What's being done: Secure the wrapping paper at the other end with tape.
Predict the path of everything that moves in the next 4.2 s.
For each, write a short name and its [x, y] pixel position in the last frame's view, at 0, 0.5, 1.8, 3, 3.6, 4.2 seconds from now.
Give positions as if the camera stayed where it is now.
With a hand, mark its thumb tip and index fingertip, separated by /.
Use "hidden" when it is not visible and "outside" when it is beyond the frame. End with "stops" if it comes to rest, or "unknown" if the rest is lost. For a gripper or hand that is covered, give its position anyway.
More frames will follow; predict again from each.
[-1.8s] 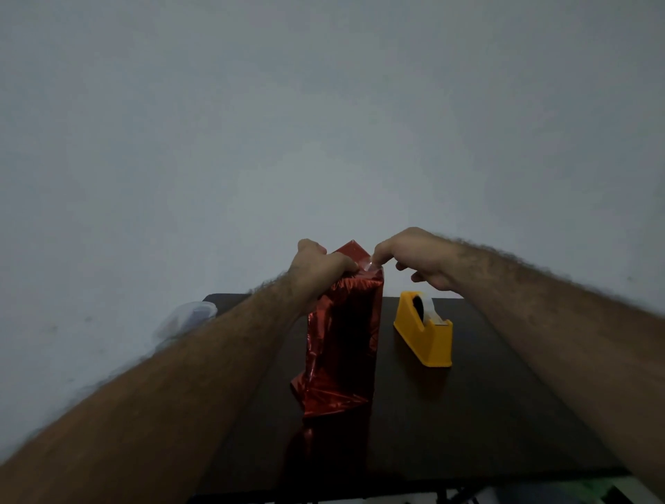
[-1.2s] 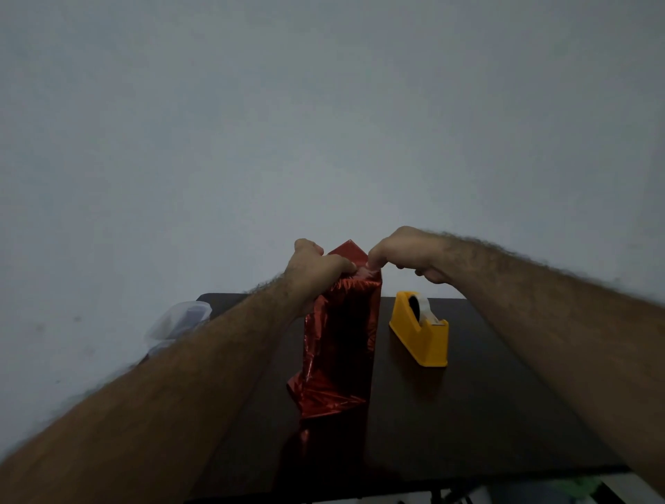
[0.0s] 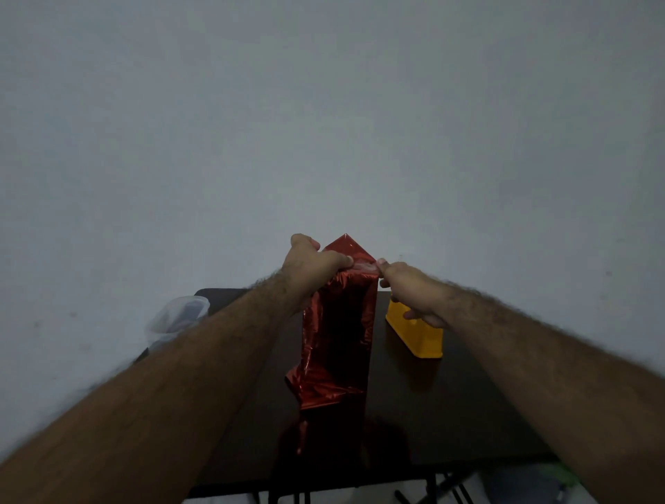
box wrapped in red foil paper: [338, 327] [338, 328] [333, 327] [326, 325] [334, 321] [341, 306]
left hand: [351, 258]/[318, 247] [350, 259]/[318, 248] [325, 290]/[319, 253] [321, 270]/[282, 236] [300, 264]/[285, 243] [335, 245]/[330, 243]
right hand: [377, 256]/[378, 271] [363, 257]/[374, 260] [348, 285]/[351, 264] [382, 271]/[374, 263] [338, 302]/[361, 258] [342, 267]/[337, 238]

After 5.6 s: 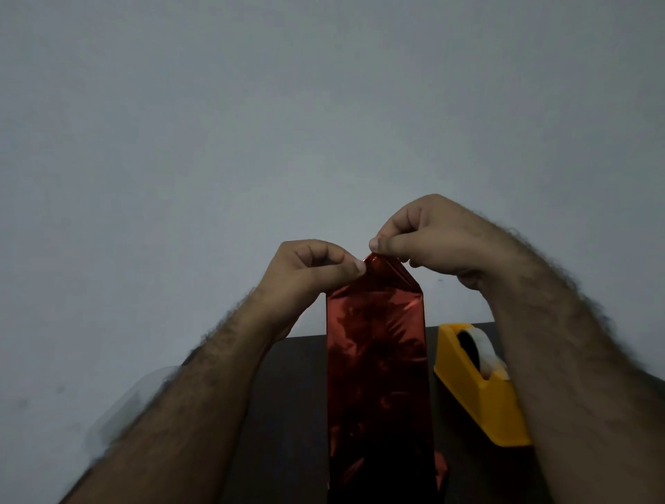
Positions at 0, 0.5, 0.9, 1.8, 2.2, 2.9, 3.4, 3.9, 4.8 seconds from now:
box wrapped in red foil paper: [378, 385] [381, 384] [387, 379] [381, 363] [379, 370] [383, 380] stops
left hand: [358, 270]/[356, 271] [365, 270]/[362, 268] [372, 320]/[362, 264] [362, 316]/[353, 275] [356, 283]/[363, 284] [378, 280]/[375, 285] [377, 291]/[380, 287] stops
right hand: [371, 243]/[379, 250] [376, 241]/[381, 250] [380, 243]/[385, 252] [376, 277]/[382, 282] [381, 284]/[384, 279] [392, 290]/[397, 288] [396, 293]/[395, 293] [388, 291]/[390, 291] [504, 356]/[506, 363]

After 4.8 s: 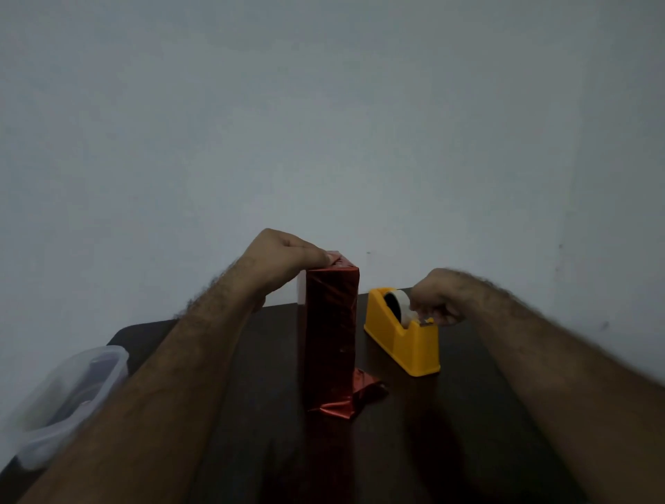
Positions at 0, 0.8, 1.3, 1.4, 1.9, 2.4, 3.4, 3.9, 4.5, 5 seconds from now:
piece of clear tape: hidden [419, 311] [424, 320] [424, 321] [428, 336] [376, 251] [337, 254] [335, 258] [336, 258] hidden
right hand: [419, 310]/[420, 315] [422, 313]/[419, 313] [426, 330]/[430, 328] [426, 333]/[430, 332] [427, 337]/[433, 336] [389, 244]/[383, 241] [338, 255]/[343, 255] [347, 262]/[353, 256] [340, 268]/[351, 274] [353, 232]/[346, 262]

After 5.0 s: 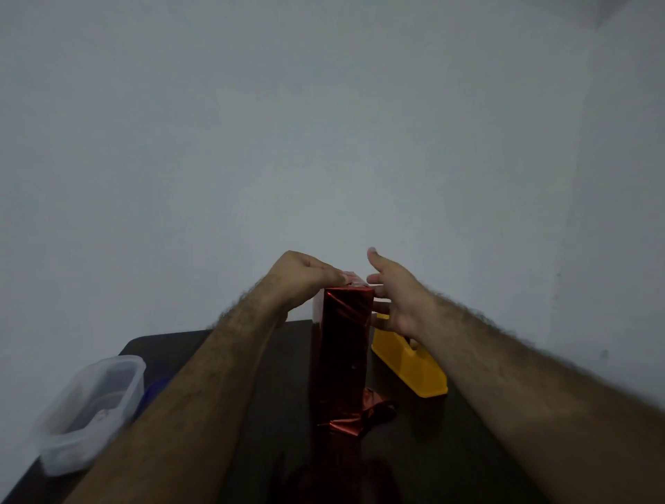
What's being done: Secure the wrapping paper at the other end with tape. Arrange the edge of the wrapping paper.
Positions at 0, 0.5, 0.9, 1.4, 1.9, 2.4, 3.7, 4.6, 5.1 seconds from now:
box wrapped in red foil paper: [342, 355] [342, 355] [341, 356] [339, 354] [342, 351] [346, 349] [332, 260] [332, 319] [327, 323]
left hand: [342, 278]/[342, 276] [340, 279]/[343, 280] [339, 278]/[342, 276] [340, 278]/[341, 276] [336, 260]/[340, 248] [339, 276]/[334, 262] [316, 253]/[282, 269] [303, 329]/[306, 287] [308, 327]/[305, 290]
right hand: [368, 254]/[360, 282] [375, 278]/[371, 272] [346, 280]/[337, 286] [350, 280]/[345, 283] [376, 266]/[363, 272] [336, 297]/[354, 275] [345, 291]/[371, 294] [311, 243]/[323, 228] [319, 221]/[324, 230]

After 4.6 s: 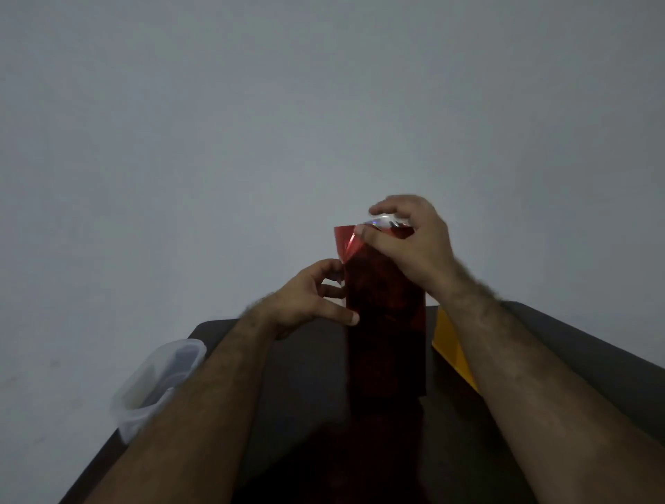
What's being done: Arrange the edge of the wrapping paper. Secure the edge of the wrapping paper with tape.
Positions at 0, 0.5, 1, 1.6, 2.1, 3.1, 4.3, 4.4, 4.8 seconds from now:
left hand: [353, 322]/[356, 276] [358, 319]/[355, 280] [343, 318]/[357, 286] [356, 318]/[361, 279] [367, 314]/[370, 271] [352, 282]/[350, 265] [384, 320]/[357, 262] [387, 326]/[357, 260] [390, 325]/[356, 261]
right hand: [359, 228]/[372, 212] [367, 203]/[373, 214] [412, 245]/[410, 243] [405, 236]/[411, 232] [356, 244]/[378, 244] [514, 300]/[520, 308] [503, 338]/[503, 332] [501, 341]/[503, 335] [501, 342]/[509, 336]

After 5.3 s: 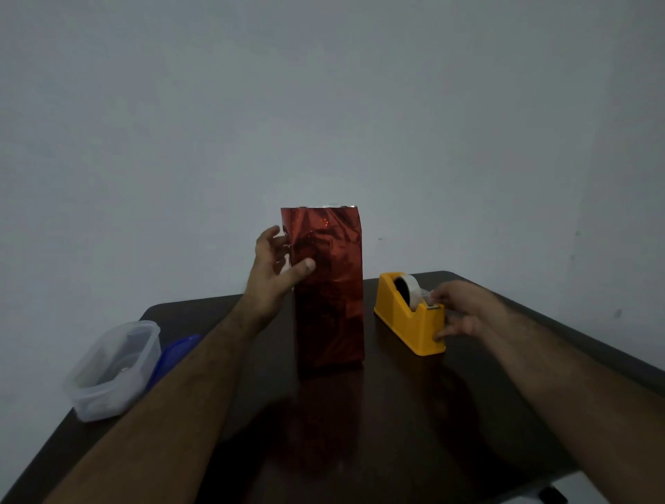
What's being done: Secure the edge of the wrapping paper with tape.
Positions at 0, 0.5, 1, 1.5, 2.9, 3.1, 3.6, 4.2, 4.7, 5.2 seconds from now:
box wrapped in red foil paper: [327, 287] [329, 288] [328, 285] [333, 288] [333, 288] [333, 288] [330, 289] [341, 296] [339, 291] [329, 295]
left hand: [317, 263]/[285, 230] [323, 271]/[283, 231] [327, 269]/[279, 231] [319, 266]/[248, 226] [318, 264]/[295, 242] [284, 244]/[248, 229] [298, 231]/[254, 227] [331, 245]/[278, 205] [329, 241]/[280, 205] [325, 245]/[270, 207]
right hand: [428, 306]/[432, 299] [433, 307]/[434, 299] [434, 312]/[439, 302] [436, 317]/[439, 309] [386, 238]/[380, 237] [371, 220]/[375, 209] [356, 229]/[373, 206] [348, 242]/[375, 215] [351, 190]/[348, 189] [320, 214]/[317, 218]

